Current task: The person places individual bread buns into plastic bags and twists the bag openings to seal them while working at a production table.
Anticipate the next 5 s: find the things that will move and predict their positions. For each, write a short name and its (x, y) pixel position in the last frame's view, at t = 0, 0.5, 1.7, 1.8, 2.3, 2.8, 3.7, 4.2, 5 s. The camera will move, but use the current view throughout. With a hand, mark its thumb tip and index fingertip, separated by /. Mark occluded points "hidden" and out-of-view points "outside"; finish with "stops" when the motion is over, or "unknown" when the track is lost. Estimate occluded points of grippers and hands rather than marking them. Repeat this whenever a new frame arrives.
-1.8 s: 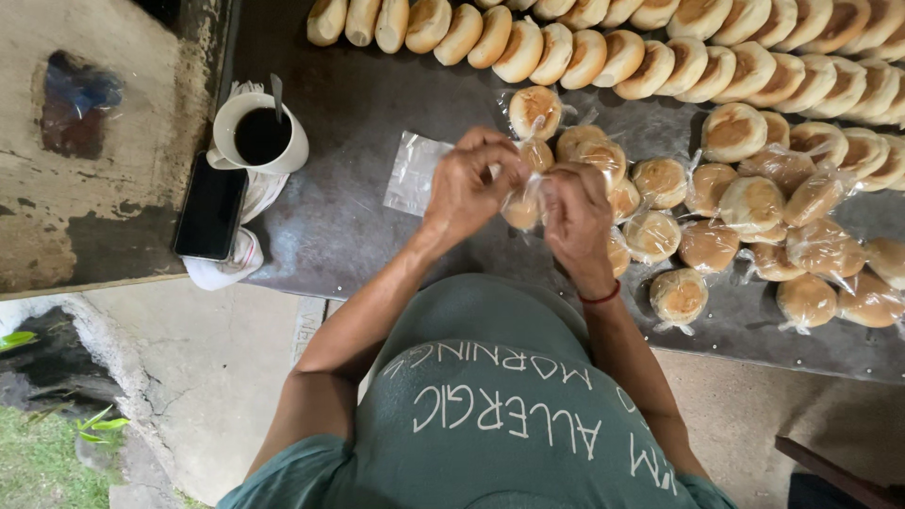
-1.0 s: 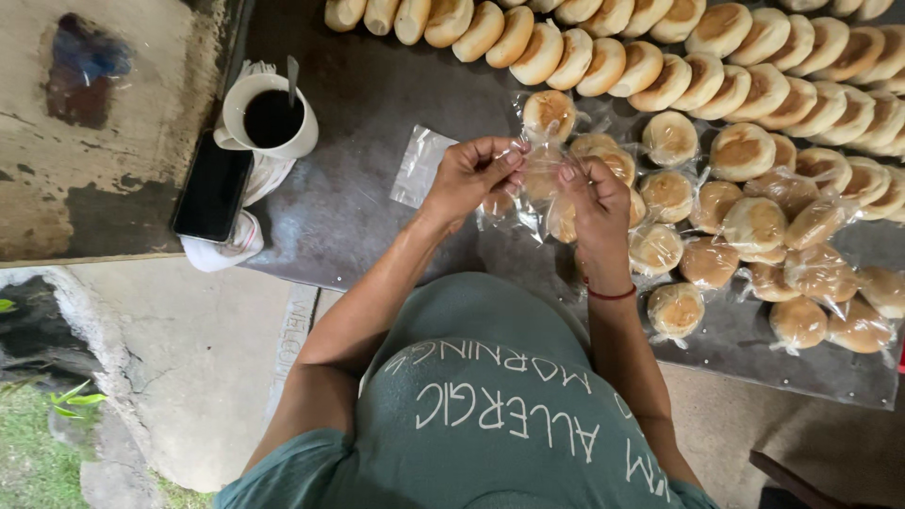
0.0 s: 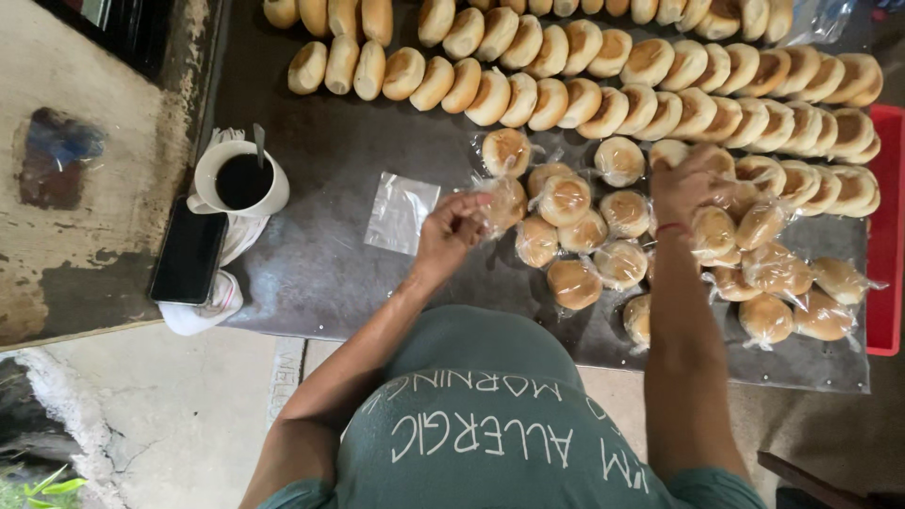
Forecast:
round bread bun: (672, 158) (520, 194) (477, 258) (495, 156) (484, 218) (474, 274) (514, 219) (658, 179) (658, 179)
clear plastic bag: (488, 202) (460, 189) (477, 249) (494, 179) (483, 237) (473, 271) (513, 219) (658, 179) (658, 179)
clear plastic bag: hidden hidden hidden hidden hidden hidden (408, 211) (403, 181) (499, 213)
left hand: (480, 215)/(487, 201) (497, 225)/(498, 199) (476, 210)/(482, 197) (483, 220)/(484, 214) (482, 228)/(486, 232) (493, 242)/(498, 226) (409, 202)/(394, 179) (420, 193)/(418, 184) (488, 199)/(487, 189)
right hand: (665, 158)/(703, 141) (519, 203)/(541, 166) (534, 222)/(534, 221) (549, 239)/(553, 230) (492, 262)/(489, 253) (510, 232)/(506, 228) (572, 225)/(569, 225) (519, 225)/(515, 222) (538, 191)/(533, 183)

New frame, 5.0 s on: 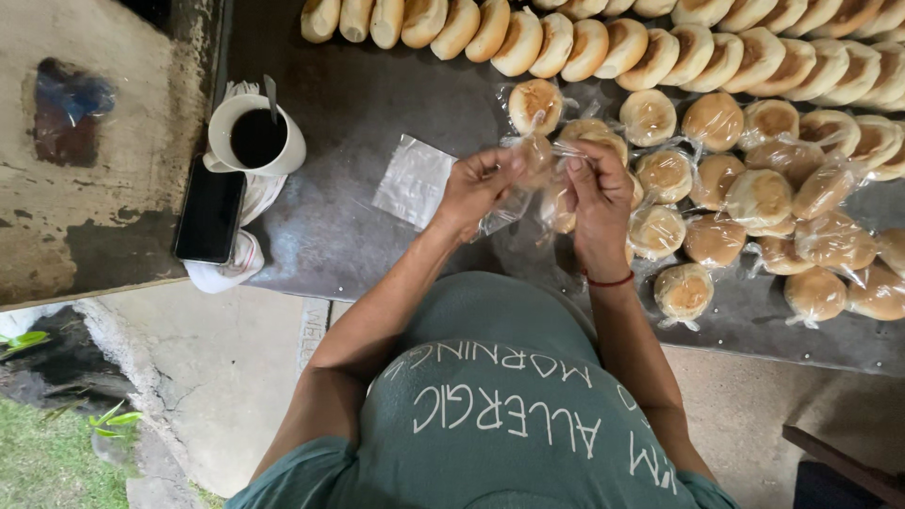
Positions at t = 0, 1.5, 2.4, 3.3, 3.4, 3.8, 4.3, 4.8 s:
round bread bun: (771, 124) (751, 159) (550, 205) (586, 206) (549, 249) (527, 239) (535, 254) (548, 225)
clear plastic bag: (529, 181) (500, 192) (539, 201) (593, 193) (548, 240) (526, 235) (535, 247) (551, 220)
left hand: (517, 165)/(517, 155) (491, 200)/(503, 178) (529, 203)/(543, 160) (533, 216)/(535, 210) (529, 201)/(530, 193) (525, 224)/(533, 217) (545, 216)/(546, 203) (547, 204)/(550, 196)
right hand: (573, 159)/(568, 149) (736, 164)/(785, 127) (543, 234)/(553, 171) (610, 247)/(604, 243) (583, 221)/(587, 214) (543, 233)/(539, 222) (567, 223)/(558, 211) (590, 211)/(590, 211)

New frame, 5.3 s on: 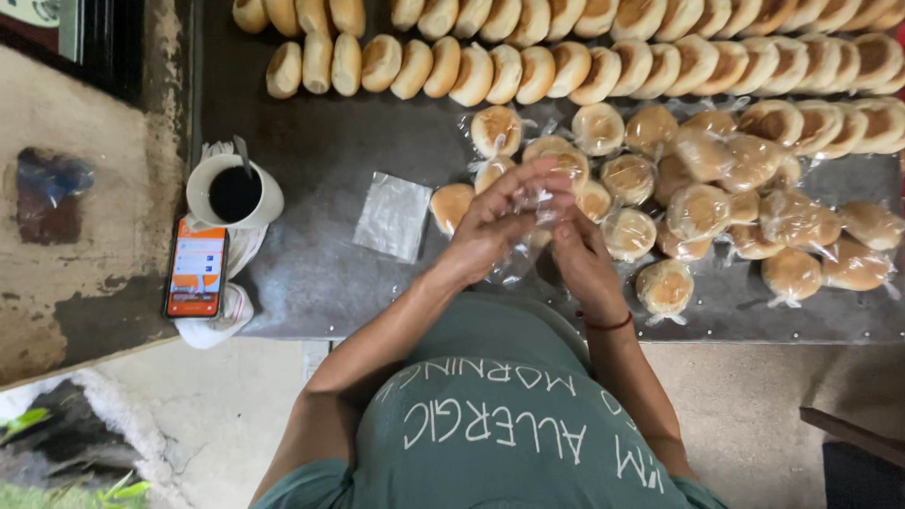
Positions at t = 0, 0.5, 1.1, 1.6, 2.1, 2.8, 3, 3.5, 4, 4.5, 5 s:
round bread bun: (703, 151) (683, 156) stops
round bread bun: (771, 124) (771, 124) (771, 124) (771, 124) (787, 150) (545, 198) (510, 218) (510, 226) (522, 164) (487, 227) (496, 249)
clear plastic bag: (703, 151) (683, 156) stops
clear plastic bag: (526, 226) (540, 204) (543, 207) (540, 217) (496, 205) (494, 199) (511, 211) (519, 213) (533, 163) (491, 222) (497, 245)
left hand: (533, 221)/(548, 164) (519, 193)/(525, 187) (543, 212)/(543, 213) (525, 217)/(532, 218) (470, 224)/(483, 214) (527, 229)/(523, 182) (494, 223)/(502, 183) (477, 209)/(503, 184) (484, 210)/(484, 203) (482, 196)/(488, 196) (508, 219)/(509, 207)
right hand: (554, 217)/(542, 207) (566, 201)/(567, 198) (569, 209)/(577, 190) (571, 209)/(572, 205) (772, 140)/(807, 116) (555, 206)/(566, 165) (509, 227)/(524, 180) (523, 236)/(517, 221) (553, 222)/(551, 214) (499, 214)/(491, 207) (517, 209)/(511, 203)

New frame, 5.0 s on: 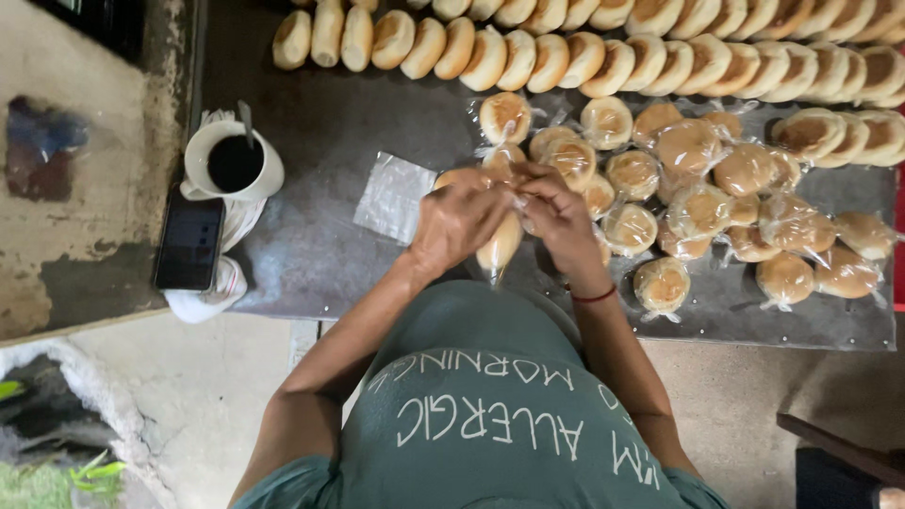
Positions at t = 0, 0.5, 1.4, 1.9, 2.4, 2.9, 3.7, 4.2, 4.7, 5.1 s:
round bread bun: (498, 240) (517, 213) (771, 218) stops
round bread bun: (809, 134) (809, 134) (809, 134) (809, 134) (809, 134) (809, 134) (809, 134) (822, 176) (813, 159) (559, 190)
clear plastic bag: (498, 238) (517, 207) (771, 218) stops
clear plastic bag: (394, 197) (394, 197) (387, 190) (481, 214) (488, 223) (499, 190) (506, 217) (478, 191) (457, 205) (502, 209)
left hand: (512, 209)/(514, 197) (511, 195)/(511, 196) (351, 176)/(353, 173) (501, 180)/(498, 182) (498, 170)/(502, 168) (480, 173)/(484, 171) (508, 209)/(505, 213) (469, 198)/(465, 186) (492, 221)/(506, 195) (515, 211)/(531, 177)
right hand: (520, 201)/(515, 195) (528, 197)/(528, 190) (648, 187)/(642, 179) (493, 192)/(484, 170) (503, 189)/(494, 193) (536, 183)/(534, 196) (547, 189)/(556, 192) (796, 166)/(901, 152) (797, 145)/(849, 146) (572, 194)/(567, 157)

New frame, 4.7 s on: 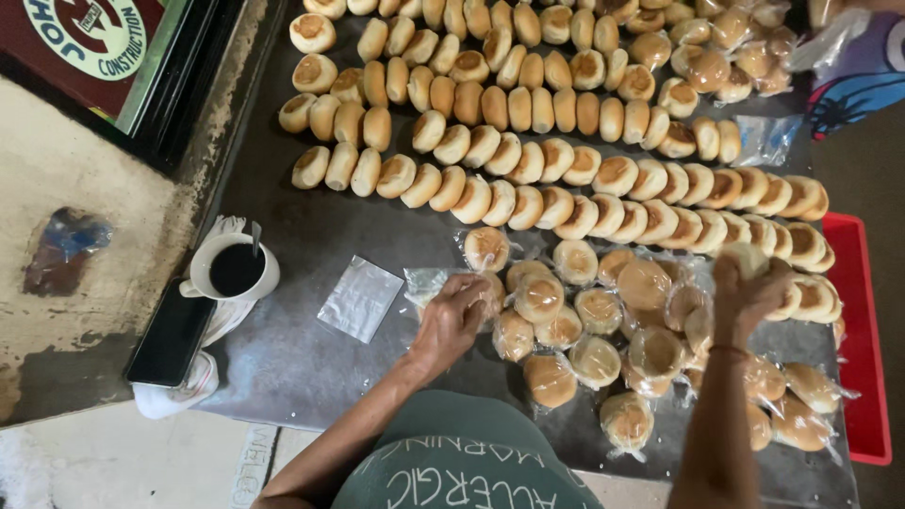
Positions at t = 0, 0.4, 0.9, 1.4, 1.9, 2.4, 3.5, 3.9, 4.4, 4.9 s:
round bread bun: (741, 264) (530, 281) (511, 296) (479, 361) (497, 320) (483, 360) (493, 333) (659, 256) (681, 286) (681, 286)
clear plastic bag: (445, 290) (484, 302) (489, 298) (475, 355) (495, 320) (480, 360) (494, 330) (660, 256) (681, 286) (681, 286)
clear plastic bag: hidden hidden hidden hidden (415, 258) (435, 371) (422, 288) (475, 318) (512, 308) (522, 303)
left hand: (475, 305)/(488, 284) (496, 297)/(509, 269) (488, 312)/(507, 282) (468, 304)/(474, 282) (470, 293)/(469, 283) (486, 322)/(494, 326) (488, 301)/(488, 296) (489, 305)/(496, 262) (497, 297)/(503, 287) (494, 306)/(497, 303)
right hand: (730, 252)/(770, 255) (544, 284)/(539, 254) (495, 317)/(501, 295) (514, 319)/(510, 324) (514, 314)/(515, 310) (500, 318)/(495, 308) (521, 316)/(514, 318) (609, 297)/(607, 289) (535, 318)/(523, 325) (541, 312)/(568, 292)

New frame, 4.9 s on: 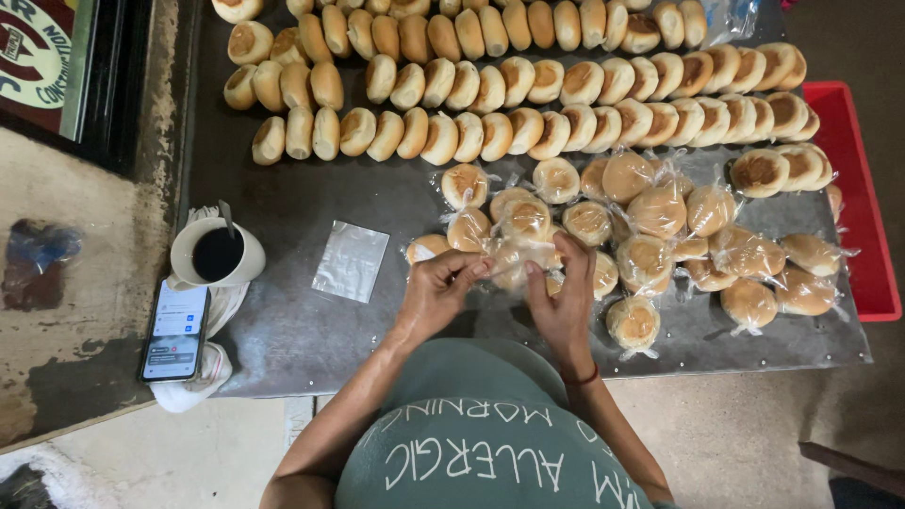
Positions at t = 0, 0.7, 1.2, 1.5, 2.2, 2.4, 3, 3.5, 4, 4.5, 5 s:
round bread bun: (759, 173) (759, 173) (759, 173) (759, 173) (759, 173) (789, 196) (751, 190) (501, 233) (468, 256) (460, 313) (470, 290)
clear plastic bag: (512, 260) (495, 274) (498, 276) (490, 290) (421, 277) (391, 258) (388, 262) (450, 233) (468, 256) (470, 297) (479, 278)
left hand: (483, 267)/(486, 263) (499, 290)/(505, 284) (497, 284)/(492, 283) (488, 285)/(492, 287) (403, 261)/(403, 258) (399, 265)/(424, 257) (398, 263)/(416, 241) (487, 260)/(486, 219) (456, 269)/(464, 220) (446, 272)/(454, 255) (448, 254)/(443, 247)
right hand: (533, 266)/(558, 241) (508, 284)/(508, 282) (514, 268)/(524, 257) (500, 287)/(506, 286) (780, 165)/(869, 148) (769, 175)/(847, 154) (724, 175)/(768, 178) (516, 236)/(530, 194) (482, 276)/(483, 233) (494, 286)/(489, 286) (508, 267)/(504, 260)

